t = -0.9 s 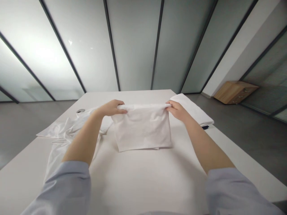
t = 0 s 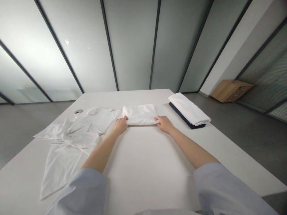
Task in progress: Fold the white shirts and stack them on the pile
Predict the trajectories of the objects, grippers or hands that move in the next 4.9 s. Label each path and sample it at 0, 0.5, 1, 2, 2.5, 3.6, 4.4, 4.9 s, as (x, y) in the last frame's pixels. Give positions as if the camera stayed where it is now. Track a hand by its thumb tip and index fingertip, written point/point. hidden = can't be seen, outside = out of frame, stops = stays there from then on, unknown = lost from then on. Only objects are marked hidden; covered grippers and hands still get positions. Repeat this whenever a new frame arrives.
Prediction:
white shirt: (140, 116) (140, 117) (141, 119) (140, 122) (140, 122) (141, 125) (169, 122) (189, 101)
left hand: (125, 126)/(127, 120) (126, 120)/(124, 118) (125, 124)/(128, 121) (123, 119)/(119, 116) (131, 123)/(127, 118) (119, 117)/(117, 115) (120, 117)/(119, 115) (121, 118)/(121, 117)
right hand: (158, 124)/(154, 121) (157, 124)/(155, 119) (156, 127)/(153, 121) (157, 121)/(156, 114) (152, 123)/(151, 118) (147, 125)/(146, 122) (170, 117)/(174, 119) (192, 94)/(198, 97)

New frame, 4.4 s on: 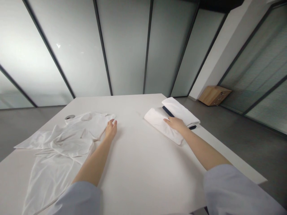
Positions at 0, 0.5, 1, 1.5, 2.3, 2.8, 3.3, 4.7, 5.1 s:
white shirt: (163, 125) (181, 104) (179, 110) (182, 109) stops
white long-sleeved button-up shirt: (66, 148) (66, 148) (66, 148) (66, 148) (66, 147) (108, 130) (116, 124) (123, 124) (129, 127)
left hand: (115, 122)/(114, 120) (117, 123)/(116, 121) (119, 126)/(116, 122) (120, 127)/(120, 125) (113, 128)/(107, 125) (140, 141)/(140, 133) (129, 131)/(127, 126) unknown
right hand: (164, 120)/(168, 122) (183, 99)/(188, 101) (183, 107)/(186, 105) (155, 120)/(154, 117) (150, 127)/(148, 124) (144, 128)/(142, 123) (148, 127)/(147, 126) (140, 131)/(138, 127) (151, 125)/(152, 124)

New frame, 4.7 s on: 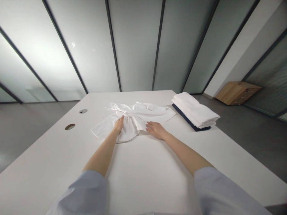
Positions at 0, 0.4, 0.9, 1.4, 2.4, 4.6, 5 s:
white long-sleeved button-up shirt: (130, 120) (136, 123) (134, 123) (138, 122) (137, 121) (136, 135) (136, 136)
right hand: (147, 128)/(146, 124) (159, 123)/(159, 122) (149, 125)/(149, 126) (156, 122)/(158, 122) (170, 123)/(167, 119) unknown

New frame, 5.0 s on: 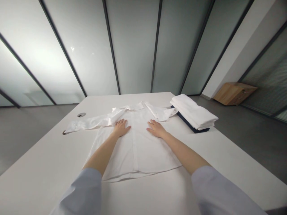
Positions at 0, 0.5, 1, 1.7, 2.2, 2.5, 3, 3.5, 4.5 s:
white long-sleeved button-up shirt: (135, 139) (136, 146) (137, 146) (139, 154) (138, 148) (139, 151) (139, 151) (141, 149) (139, 148)
left hand: (130, 126)/(127, 121) (114, 122)/(108, 119) (129, 126)/(121, 119) (128, 123)/(128, 115) (130, 113)/(125, 106) (131, 124)/(127, 119) (109, 119)/(108, 114) (133, 126)/(128, 120) (130, 125)/(129, 124)
right hand: (147, 129)/(147, 123) (150, 137)/(150, 129) (148, 125)/(149, 120) (148, 121)/(147, 115) (143, 106)/(143, 103) (142, 128)/(143, 122) (144, 130)/(145, 123) (146, 125)/(146, 121) (162, 117)/(162, 113)

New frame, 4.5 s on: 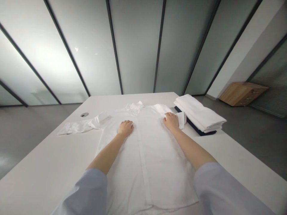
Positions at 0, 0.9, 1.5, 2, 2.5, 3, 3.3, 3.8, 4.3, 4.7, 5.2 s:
right hand: (165, 118)/(165, 114) (182, 118)/(181, 118) (150, 130)/(146, 127) (153, 130)/(151, 127) (152, 127)/(151, 127) (154, 125)/(155, 123) (151, 129)/(152, 130) (148, 133)/(150, 123) (147, 137)/(148, 127) (153, 129)/(155, 122) (156, 126)/(158, 125)

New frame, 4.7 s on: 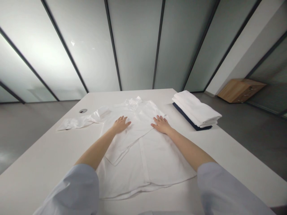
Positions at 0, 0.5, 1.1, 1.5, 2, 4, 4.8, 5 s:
white long-sleeved button-up shirt: (141, 143) (141, 145) (141, 145) (141, 146) (142, 144) (140, 137) stops
left hand: (129, 123)/(126, 118) (132, 121)/(128, 120) (131, 123)/(127, 120) (130, 122)/(128, 120) (132, 124)/(127, 119) (105, 116)/(103, 114) (136, 123)/(137, 123) (133, 122)/(134, 120)
right hand: (151, 124)/(153, 118) (154, 122)/(156, 121) (153, 111)/(154, 110) (153, 110)/(157, 109) (145, 119)/(149, 114) (155, 123)/(155, 120) stops

